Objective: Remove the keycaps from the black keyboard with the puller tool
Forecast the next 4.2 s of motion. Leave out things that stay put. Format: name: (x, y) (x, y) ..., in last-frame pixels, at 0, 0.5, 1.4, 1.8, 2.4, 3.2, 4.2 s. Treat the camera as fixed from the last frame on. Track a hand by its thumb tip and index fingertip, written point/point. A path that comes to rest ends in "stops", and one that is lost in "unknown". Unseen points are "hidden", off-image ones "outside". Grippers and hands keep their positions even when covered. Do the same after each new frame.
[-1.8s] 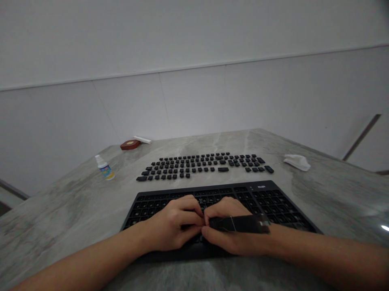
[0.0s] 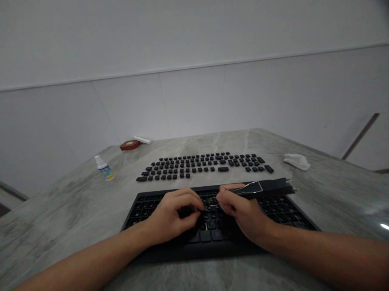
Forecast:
black keycap puller tool: (258, 189) (255, 192) (253, 191) (252, 191) (244, 195) (266, 263) (257, 252)
left hand: (196, 213)/(204, 214) (196, 174)/(200, 172) (194, 178)/(199, 172) (194, 178)/(199, 173) (193, 177)/(198, 173) (193, 178)/(197, 174) (200, 194)/(203, 198)
right hand: (218, 197)/(234, 210) (216, 200)/(231, 210) (216, 200)/(229, 211) (215, 199)/(228, 210) (214, 214)/(227, 221) (224, 250)/(234, 247) (225, 242)/(229, 242)

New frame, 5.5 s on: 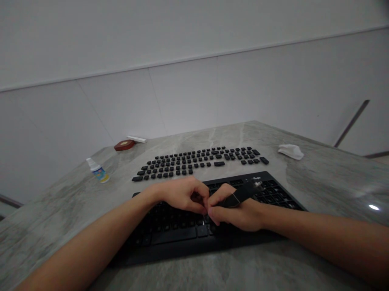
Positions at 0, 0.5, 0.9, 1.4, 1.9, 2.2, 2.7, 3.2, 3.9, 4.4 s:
black keycap puller tool: (237, 196) (243, 212) (235, 189) (244, 190) (255, 177) (263, 176) (265, 177) (264, 177) (262, 177) (261, 178)
black keycap: hidden hidden hidden hidden hidden (215, 194) (212, 190) (202, 173) (198, 173) (198, 171)
left hand: (205, 214)/(207, 215) (207, 214)/(207, 214) (204, 224)/(212, 224) (210, 223)/(214, 228) (206, 206)/(211, 208) (207, 203)/(218, 198) (203, 202)/(212, 192) (201, 174)/(201, 175) (198, 175)/(199, 176) (197, 172)/(199, 173)
right hand: (211, 215)/(223, 227) (213, 219)/(227, 227) (213, 210)/(222, 219) (216, 208)/(228, 219) (224, 188)/(238, 199) (226, 183)/(240, 195) (227, 182)/(241, 195) (226, 183)/(242, 195) (227, 183)/(241, 194) (225, 185)/(239, 196)

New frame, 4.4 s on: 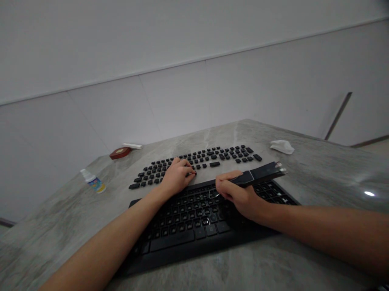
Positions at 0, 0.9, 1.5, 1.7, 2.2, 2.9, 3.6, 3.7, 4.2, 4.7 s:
black keycap puller tool: (252, 176) (258, 235) (235, 188) (234, 191) (238, 185) (258, 238) (264, 242) (268, 276) (268, 273) (250, 209)
left hand: (193, 174)/(195, 175) (212, 223)/(207, 221) (212, 226)/(218, 226) (212, 226)/(218, 226) (212, 226)/(219, 223) (211, 221)/(205, 216) (211, 222)/(208, 220) (211, 225)/(206, 223) (212, 226)/(208, 225) (212, 228)/(209, 228)
right hand: (218, 186)/(232, 196) (222, 229)/(232, 230) (215, 213)/(223, 222) (216, 215)/(224, 226) (218, 207)/(227, 216) (223, 232)/(230, 228) (221, 238)/(228, 234) (221, 246)/(225, 236) (233, 256)/(231, 239) (227, 233)/(228, 234)

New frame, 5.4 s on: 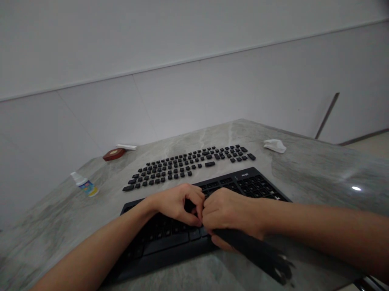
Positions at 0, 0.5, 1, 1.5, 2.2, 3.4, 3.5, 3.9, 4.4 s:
black keycap puller tool: (249, 247) (252, 276) (232, 205) (235, 202) (230, 191) (251, 168) (251, 169) (247, 170) (248, 171)
left hand: (203, 226)/(197, 224) (204, 230)/(201, 229) (206, 217)/(204, 217) (207, 214)/(207, 217) (208, 226)/(208, 226) (197, 175)/(198, 173) (194, 172)/(195, 169) (193, 170)/(197, 168) (201, 174)/(199, 175)
right hand: (215, 236)/(219, 237) (225, 263)/(220, 246) (210, 222)/(217, 227) (212, 219)/(218, 224) (209, 219)/(217, 222) (218, 177)/(230, 185) (218, 178)/(230, 187) (216, 179)/(228, 187) (214, 180)/(227, 189)

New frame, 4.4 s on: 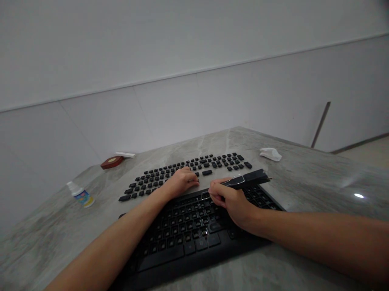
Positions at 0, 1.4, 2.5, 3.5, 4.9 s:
black keycap puller tool: (242, 181) (242, 184) (234, 200) (241, 189) (252, 186)
left hand: (198, 183)/(196, 185) (194, 184)/(192, 184) (210, 230)/(210, 233) (214, 228)/(216, 230) (200, 181)/(205, 183)
right hand: (210, 191)/(223, 200) (210, 195)/(223, 204) (213, 225)/(219, 233) (219, 211)/(227, 219) (216, 192)/(223, 206)

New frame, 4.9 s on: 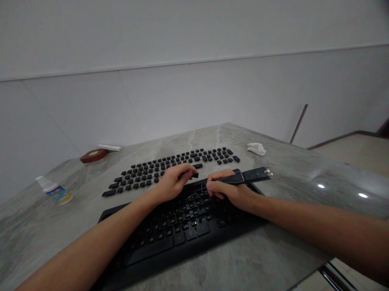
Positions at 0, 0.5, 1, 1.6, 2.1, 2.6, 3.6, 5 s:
black keycap puller tool: (241, 178) (219, 206) (221, 209) (241, 215) (239, 213) (241, 178) (237, 189) (213, 180)
black keycap: (195, 175) (186, 172) hidden hidden hidden hidden hidden hidden
left hand: (191, 174)/(196, 176) (181, 171)/(189, 172) (185, 179)/(177, 189) (192, 188)/(181, 198) (194, 193)/(182, 204) (198, 194)/(194, 213) (203, 213)/(197, 228) (205, 212)/(202, 226)
right hand: (207, 185)/(213, 197) (196, 194)/(196, 194) (195, 197)/(195, 198) (207, 216)/(210, 217) (211, 210)/(210, 213) (208, 192)/(217, 207) (216, 212)/(218, 213) (212, 215)/(214, 216)

